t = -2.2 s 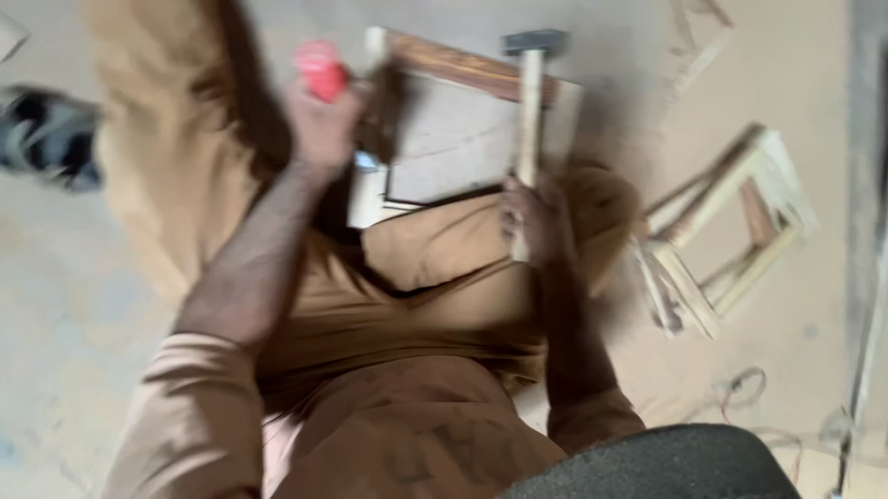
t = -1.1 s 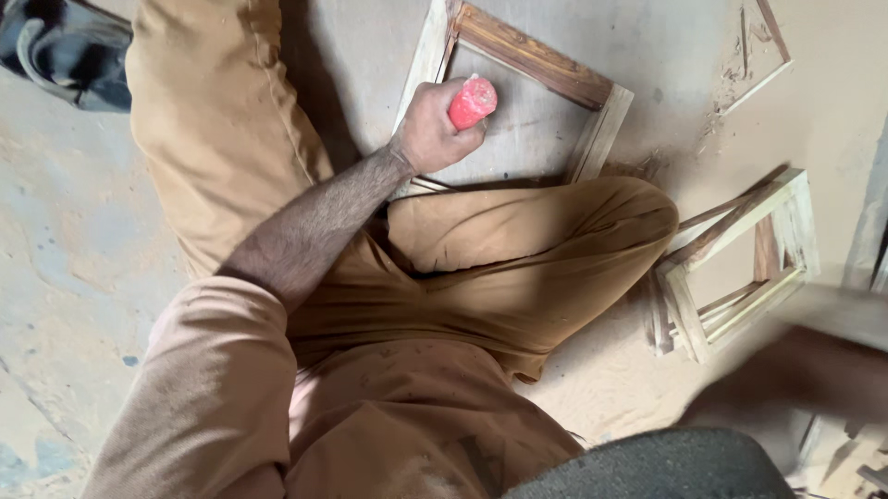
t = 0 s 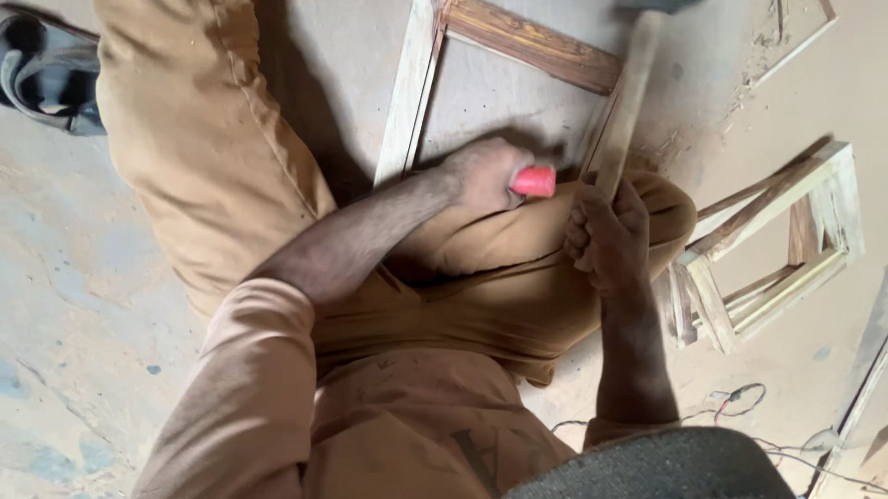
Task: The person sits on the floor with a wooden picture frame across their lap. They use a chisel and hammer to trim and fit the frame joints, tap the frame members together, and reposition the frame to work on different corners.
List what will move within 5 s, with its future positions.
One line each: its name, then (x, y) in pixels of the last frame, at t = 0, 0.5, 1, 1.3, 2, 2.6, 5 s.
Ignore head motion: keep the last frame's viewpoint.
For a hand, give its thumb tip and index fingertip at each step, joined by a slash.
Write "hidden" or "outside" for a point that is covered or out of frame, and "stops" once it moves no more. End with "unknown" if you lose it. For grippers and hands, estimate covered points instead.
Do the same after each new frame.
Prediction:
red-handled chisel: (516, 180) (343, 38) (383, 22) (367, 16) (357, 37) (338, 26) outside
wooden-handled hammer: (624, 111) (550, 70) (553, 67) (553, 67) (553, 67) (553, 67) (630, 37)
thin wood sliver: hidden (428, 107) (438, 114) (437, 120) (460, 208) hidden hidden
left hand: (516, 191)/(537, 160) (379, 26)/(362, 30) (417, 8)/outside outside (391, 5)/outside (373, 24)/(360, 36) outside
right hand: (586, 198)/(586, 190) (532, 149)/(566, 100) (445, 53)/(449, 69) (454, 48)/(455, 60) (559, 198)/(567, 199) (556, 226)/(585, 194) (607, 76)/(602, 69)

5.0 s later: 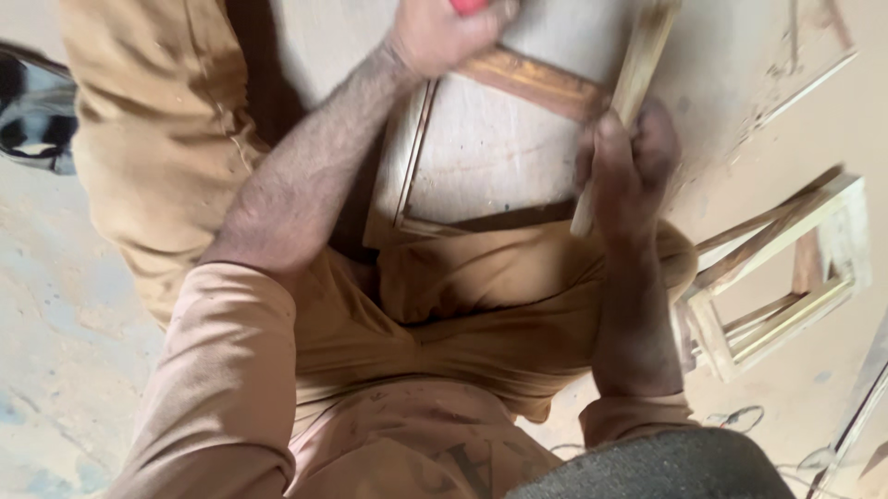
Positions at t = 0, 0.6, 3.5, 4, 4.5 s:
red-handled chisel: (462, 11) (490, 3) hidden (491, 10) (500, 11)
wooden-handled hammer: (631, 83) (663, 99) (680, 83) (669, 67) (656, 71)
left hand: (507, 18)/(496, 3) (516, 26)/(511, 9) (512, 8)/(500, 11) (523, 27)/outside (528, 31)/(511, 2)
right hand: (606, 123)/(601, 115) (636, 213)/(634, 191) (641, 124)/(629, 134) (629, 148)/(617, 164) (669, 172)/(678, 167)

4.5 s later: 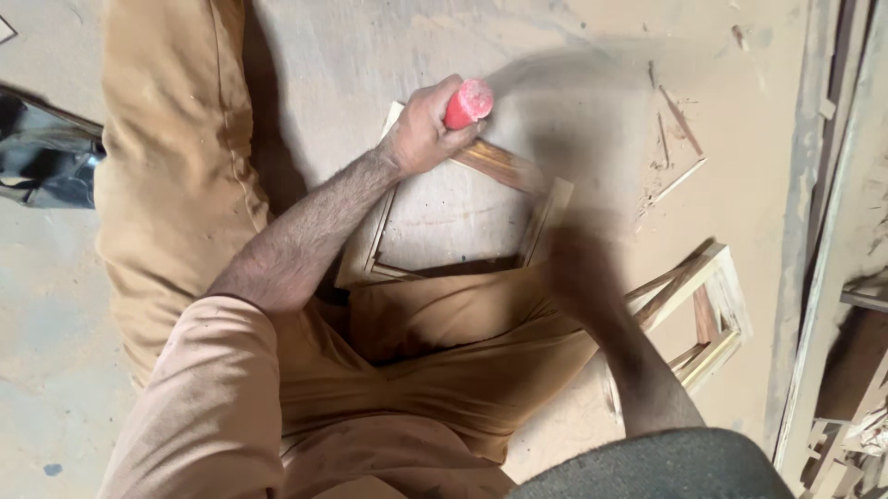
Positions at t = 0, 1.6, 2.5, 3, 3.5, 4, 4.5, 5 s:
red-handled chisel: (462, 109) (418, 104) (449, 93) (457, 97) (477, 93) (480, 97) (473, 96) (422, 108)
wooden-handled hammer: (576, 159) (582, 155) (614, 140) (613, 137) (773, 250) (826, 245) (775, 217) (599, 163)
left hand: (483, 126)/(471, 105) (457, 81)/(449, 96) (478, 102)/(465, 106) (480, 107)/(466, 103) (488, 109)/(482, 101) (490, 115)/(484, 105) (483, 119)/(483, 106) (458, 67)/(453, 93)
right hand: (589, 230)/(595, 227) (564, 176)/(558, 180) (589, 178)/(578, 180) (588, 181)/(577, 185) (815, 221)/(806, 221) (750, 232)/(755, 243) (647, 214)/(659, 214) (580, 200)/(569, 206)

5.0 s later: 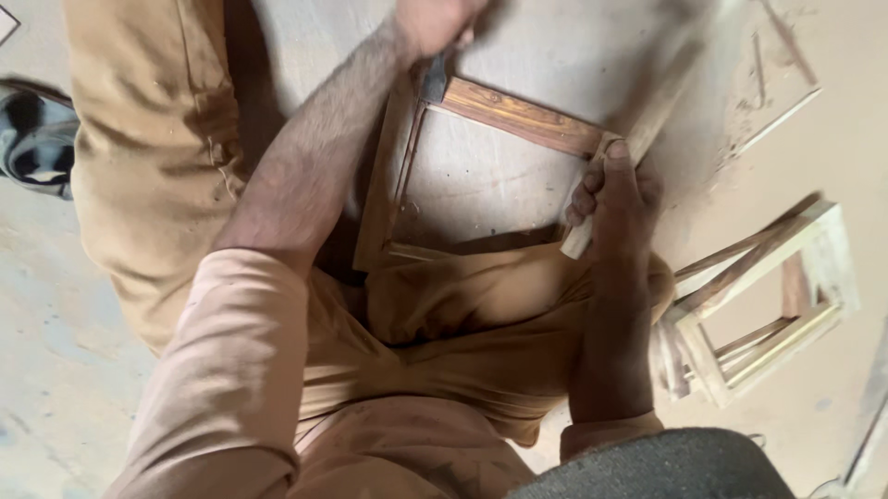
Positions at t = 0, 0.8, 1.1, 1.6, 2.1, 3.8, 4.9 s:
red-handled chisel: (441, 49) (465, 33) (466, 34) (428, 55) hidden hidden (572, 133)
wooden-handled hammer: (659, 104) (796, 115) (558, 92) (596, 103) (594, 110) (651, 111) (718, 46)
left hand: outside/(477, 25) (490, 58)/(471, 45) (488, 55)/(475, 39) (456, 11)/(446, 29) unknown
right hand: (631, 153)/(617, 161) (728, 153)/(707, 174) (601, 171)/(607, 179) (578, 150)/(572, 163) (573, 138)/(567, 150) (623, 123)/(627, 116) (668, 122)/(667, 113)

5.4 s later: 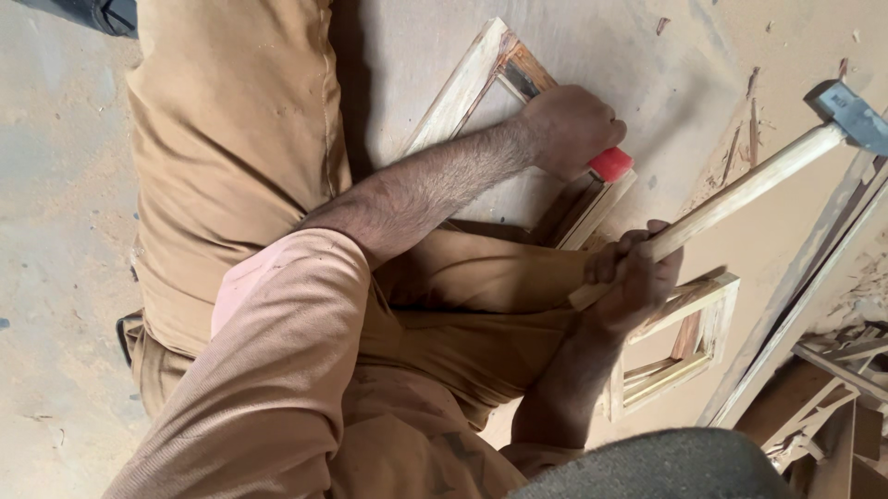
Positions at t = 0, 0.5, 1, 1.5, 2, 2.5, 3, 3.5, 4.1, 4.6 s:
red-handled chisel: (598, 159) (599, 152) (598, 150) (608, 186) (526, 22) (517, 21) (514, 49) (519, 34) stops
wooden-handled hammer: (742, 191) (721, 321) (749, 376) (684, 271) (650, 241) stops
left hand: (585, 156)/(594, 138) (589, 148)/(597, 131) (575, 150)/(586, 132) (591, 187)/(612, 167) (576, 31)/(555, 21) (512, 54)/(515, 30) (525, 56)/(514, 59) (520, 54)/(513, 33) (523, 59)/(517, 34) unknown
right hand: (646, 247)/(656, 226) (661, 321)/(635, 300) (642, 310)/(618, 299) (636, 282)/(619, 274) (597, 266)/(585, 257) (588, 260)/(584, 253) (587, 266)/(588, 255) stops

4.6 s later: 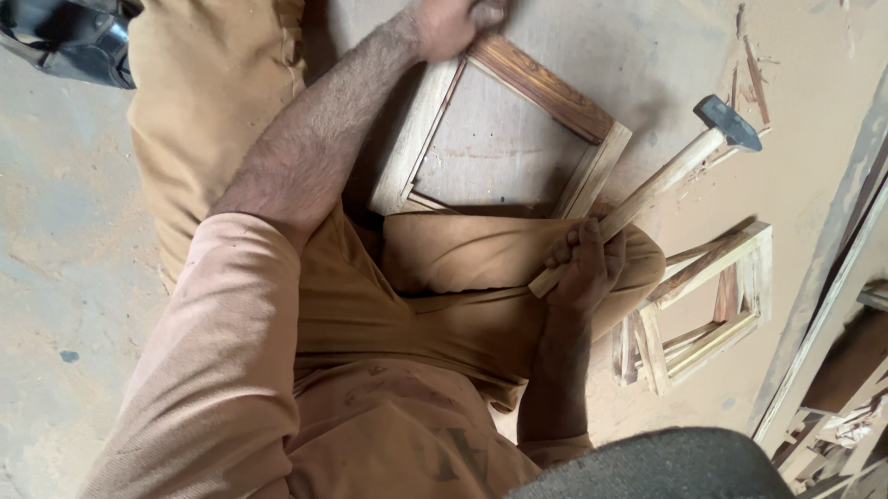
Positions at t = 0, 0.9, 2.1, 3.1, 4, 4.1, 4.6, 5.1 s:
red-handled chisel: (495, 19) (491, 24) (487, 3) (506, 34) (514, 47) (517, 39) (502, 57) outside
wooden-handled hammer: (652, 187) (649, 189) (634, 176) (647, 169) (574, 138) (603, 118) (626, 105) (602, 119)
right hand: (593, 223)/(590, 223) (588, 225)/(590, 222) (573, 223)/(577, 214) (583, 242)/(584, 246) (572, 214)/(582, 203) (584, 203)/(591, 192) (588, 140)/(577, 153) (580, 143)/(567, 150)

